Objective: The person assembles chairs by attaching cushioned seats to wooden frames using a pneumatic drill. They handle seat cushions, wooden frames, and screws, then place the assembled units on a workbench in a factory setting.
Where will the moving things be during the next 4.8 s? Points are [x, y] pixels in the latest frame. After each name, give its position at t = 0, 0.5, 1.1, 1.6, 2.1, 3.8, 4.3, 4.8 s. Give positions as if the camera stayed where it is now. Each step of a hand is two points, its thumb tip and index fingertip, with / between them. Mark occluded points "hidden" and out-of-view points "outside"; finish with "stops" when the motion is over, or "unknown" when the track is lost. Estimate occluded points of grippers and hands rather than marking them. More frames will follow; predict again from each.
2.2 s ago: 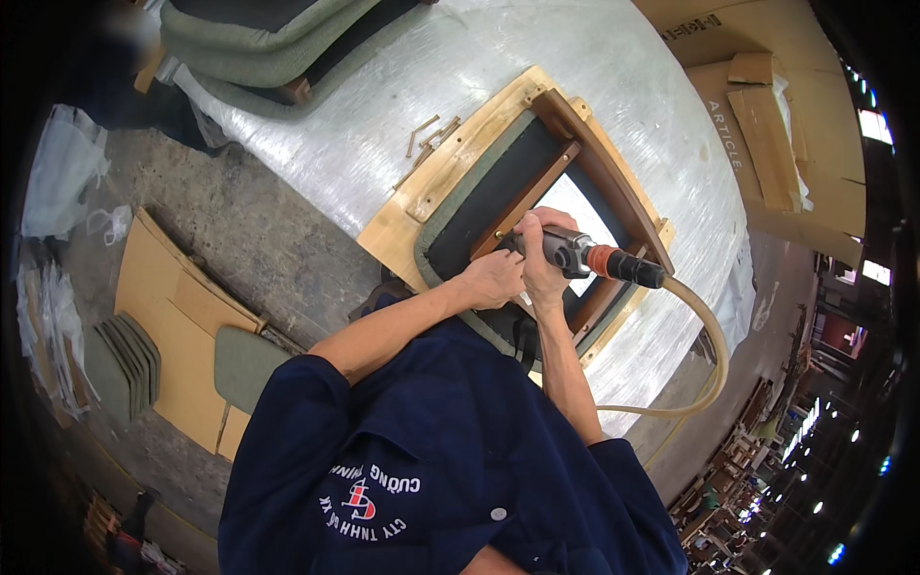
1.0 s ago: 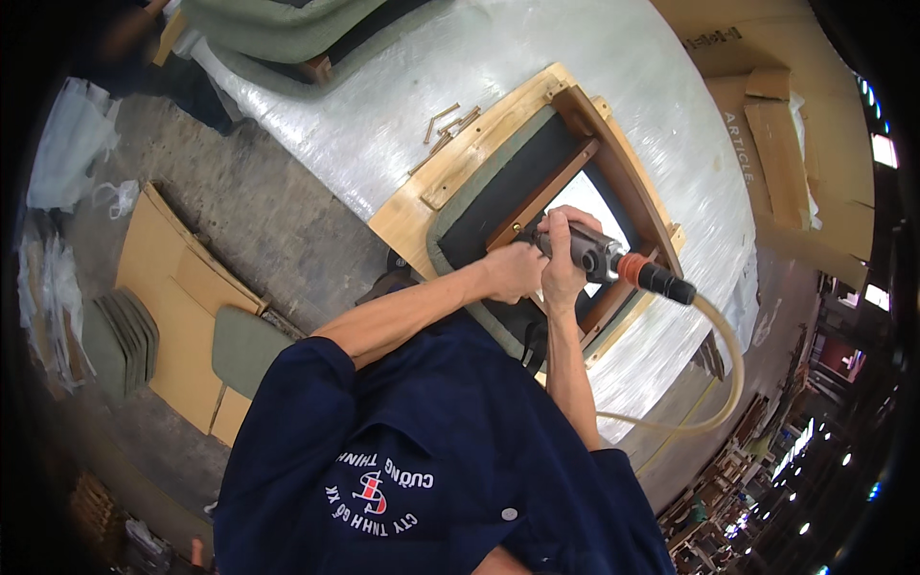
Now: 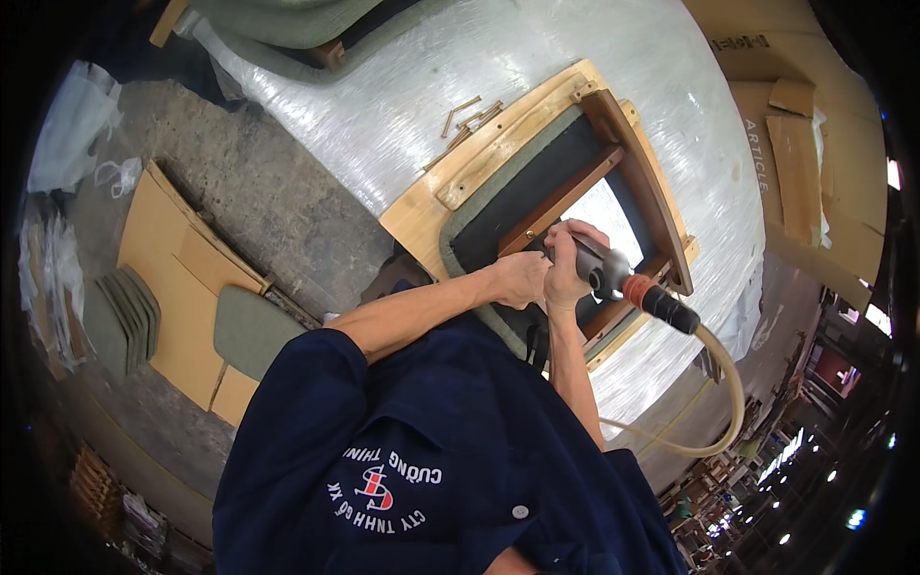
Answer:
pneumatic drill: [618, 277] [608, 266] [600, 283] [595, 288] [673, 366] [606, 430] [585, 434] [585, 434]
green seat with attached wooden frame: [558, 213] [558, 213] [558, 213] [558, 213] [558, 213] [583, 267] [589, 259] [645, 330]
left hand: [527, 293]/[528, 291] [532, 295]/[539, 288] [529, 291]/[535, 284] [529, 291]/[534, 281] [537, 290]/[539, 285] [519, 284]/[539, 273] [530, 296]/[550, 280] [645, 325]/[649, 289]
right hand: [560, 230]/[571, 223] [564, 228]/[572, 222] [567, 225]/[573, 223] [564, 220]/[570, 218] [614, 256]/[622, 258] [611, 406]/[602, 395] [572, 370]/[553, 355] [629, 397]/[659, 411]

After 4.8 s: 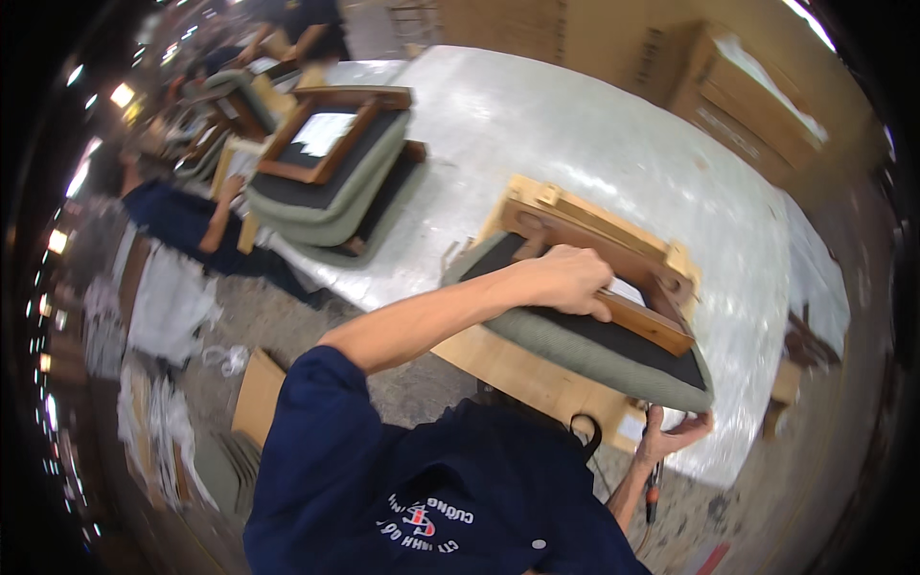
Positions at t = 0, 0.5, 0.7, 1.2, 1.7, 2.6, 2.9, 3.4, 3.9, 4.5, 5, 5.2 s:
green seat with attached wooden frame: [592, 319] [612, 264] [616, 232] [441, 246] [279, 115] [327, 130] stops
green seat cushion: [359, 483] [359, 483] [359, 483] [359, 483] [359, 483] [359, 483] [359, 483] [359, 483] [359, 483] [359, 483] [360, 494] [346, 509]
left hand: [600, 319]/[593, 292] [497, 149]/[512, 171] [455, 190]/[497, 186] [268, 160]/[331, 154] [196, 102]/[188, 101] [243, 206]/[244, 203] [367, 470]/[371, 478] [295, 430]/[306, 435] [336, 424]/[358, 424] [329, 383]/[362, 395] [332, 383]/[363, 395] [325, 382]/[358, 385]
right hand: [657, 402]/[710, 403] [665, 316]/[693, 300] [687, 300]/[710, 287] [637, 213]/[632, 225] [382, 80]/[408, 72] [443, 123]/[447, 140] [336, 64]/[367, 51] [208, 334]/[207, 329] [276, 412]/[277, 403] [334, 441]/[331, 435] [338, 466]/[343, 456] [331, 479]/[329, 476]

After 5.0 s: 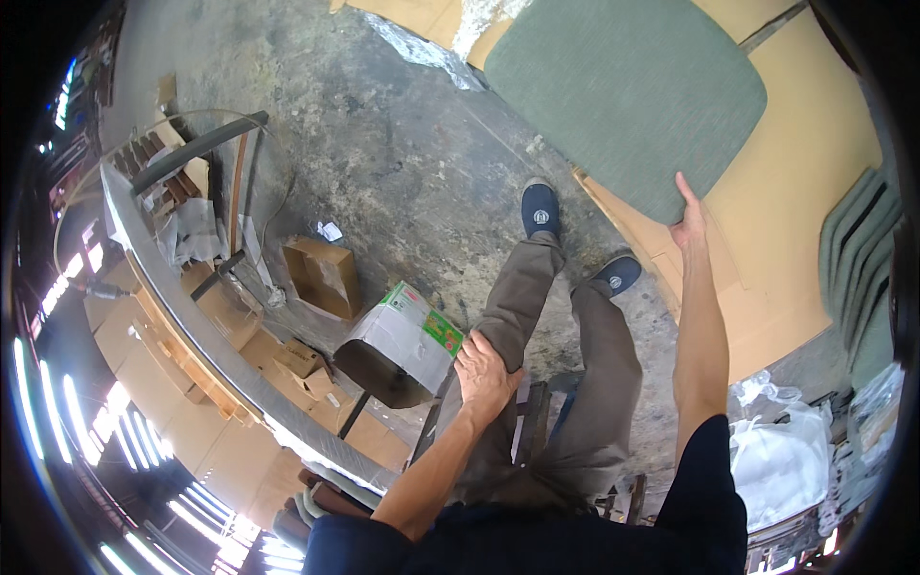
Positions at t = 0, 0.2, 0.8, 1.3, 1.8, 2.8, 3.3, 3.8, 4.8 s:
green seat cushion: [625, 98] [654, 83] [721, 525] [190, 548] [95, 405] [172, 365] [216, 332] [208, 344] [177, 346]
left hand: [520, 374]/[470, 332] [537, 379]/[483, 339] [470, 438]/[483, 428] [263, 371]/[294, 338] [177, 470]/[158, 443] [223, 452]/[226, 427] [231, 403]/[260, 400] [184, 361]/[192, 375] [82, 247]/[79, 245]
right hand: [677, 174]/[671, 176] [692, 171]/[708, 165] [864, 388]/[888, 332] outside unknown

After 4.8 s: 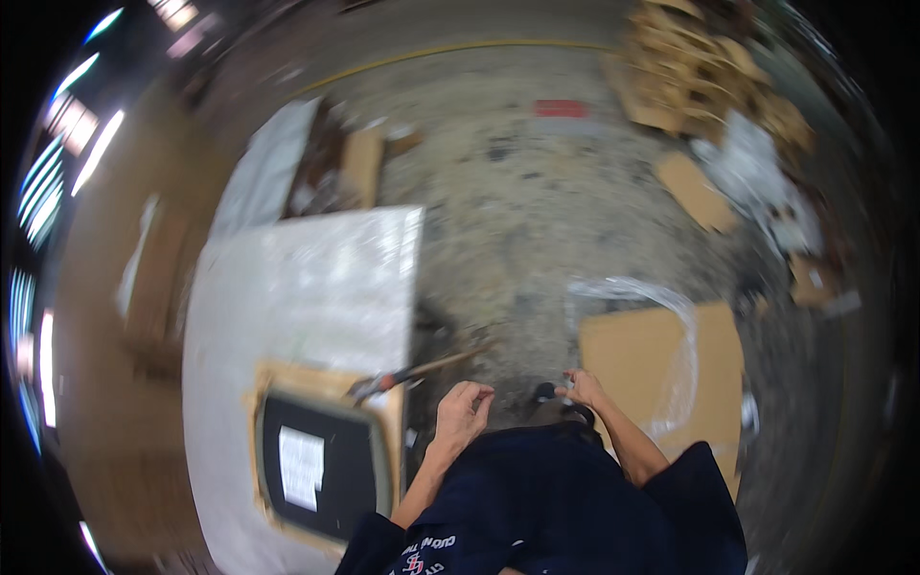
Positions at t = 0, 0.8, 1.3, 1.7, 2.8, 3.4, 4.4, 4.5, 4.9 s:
brown wooden chair frame: hidden hidden [294, 144] [294, 144] [294, 144] [293, 147] [222, 162] [238, 184] [269, 213]
left hand: [490, 395]/[491, 390] [566, 260]/[563, 254] [427, 122]/[422, 120] [399, 174]/[400, 185] [334, 136]/[342, 140] [407, 79]/[417, 82] [228, 159]/[234, 168] [242, 180]/[249, 189] [273, 206]/[285, 221]
right hand: [556, 395]/[565, 375] [592, 391]/[592, 399] [564, 162]/[574, 169] [492, 120]/[499, 123] [318, 127]/[307, 129] [305, 137]/[302, 138] [244, 150]/[242, 152] [248, 152]/[246, 159] [271, 140]/[270, 143]

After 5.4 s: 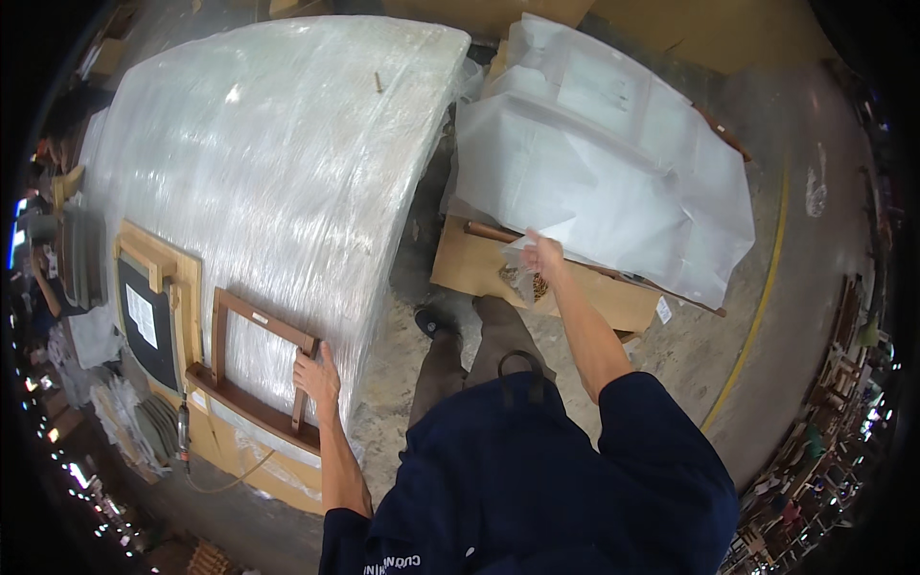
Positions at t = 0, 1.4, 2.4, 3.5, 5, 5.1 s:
brown wooden chair frame: hidden [614, 62] [559, 107] [568, 95] [318, 178] [318, 183]
white foam wrapping sheet: [611, 180] [647, 161] [462, 177] stops
left hand: [324, 343]/[296, 349] [320, 356]/[308, 368] [343, 342]/[321, 353] [344, 338]/[323, 350] [348, 351]/[336, 348] [349, 354]/[338, 351]
right hand: [528, 229]/[527, 238] [709, 234]/[707, 245] [584, 115]/[585, 111] [574, 109]/[580, 92] [396, 161]/[399, 128] [396, 159]/[397, 128]

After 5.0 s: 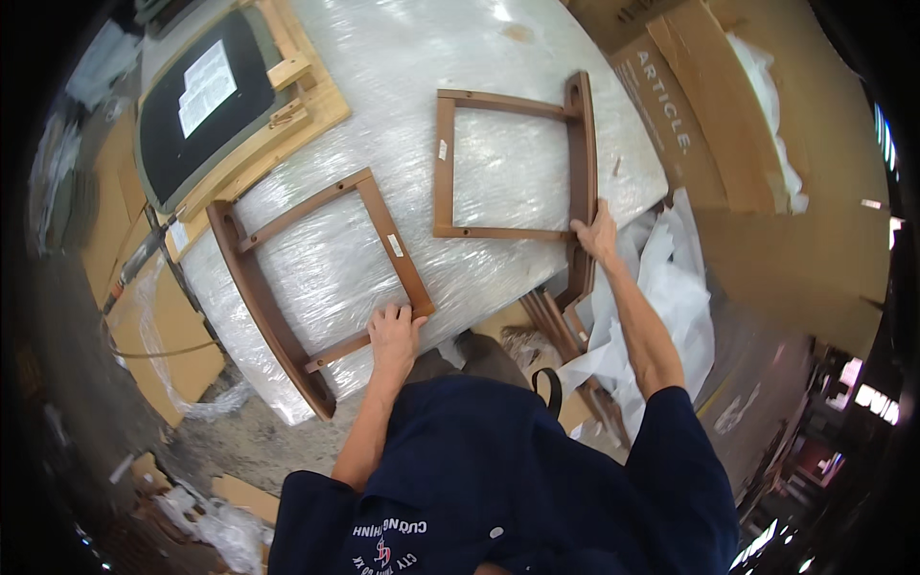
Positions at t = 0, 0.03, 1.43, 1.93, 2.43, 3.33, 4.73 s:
brown wooden chair frame: [517, 170] [515, 174] [472, 199] stops
long screw: [615, 168] [615, 168] [612, 156] [590, 177] [413, 242] hidden hidden
left hand: [425, 319]/[408, 307] [423, 323]/[407, 311] [414, 448]/[399, 443] [410, 452]/[405, 451] [316, 428]/[319, 425] [323, 438]/[329, 435] [339, 413]/[331, 404]
right hand: [576, 217]/[594, 200] [578, 218]/[594, 199] [592, 172]/[599, 156] [586, 189]/[593, 179] [416, 250]/[417, 232] [351, 249]/[362, 228] [539, 412]/[545, 404]

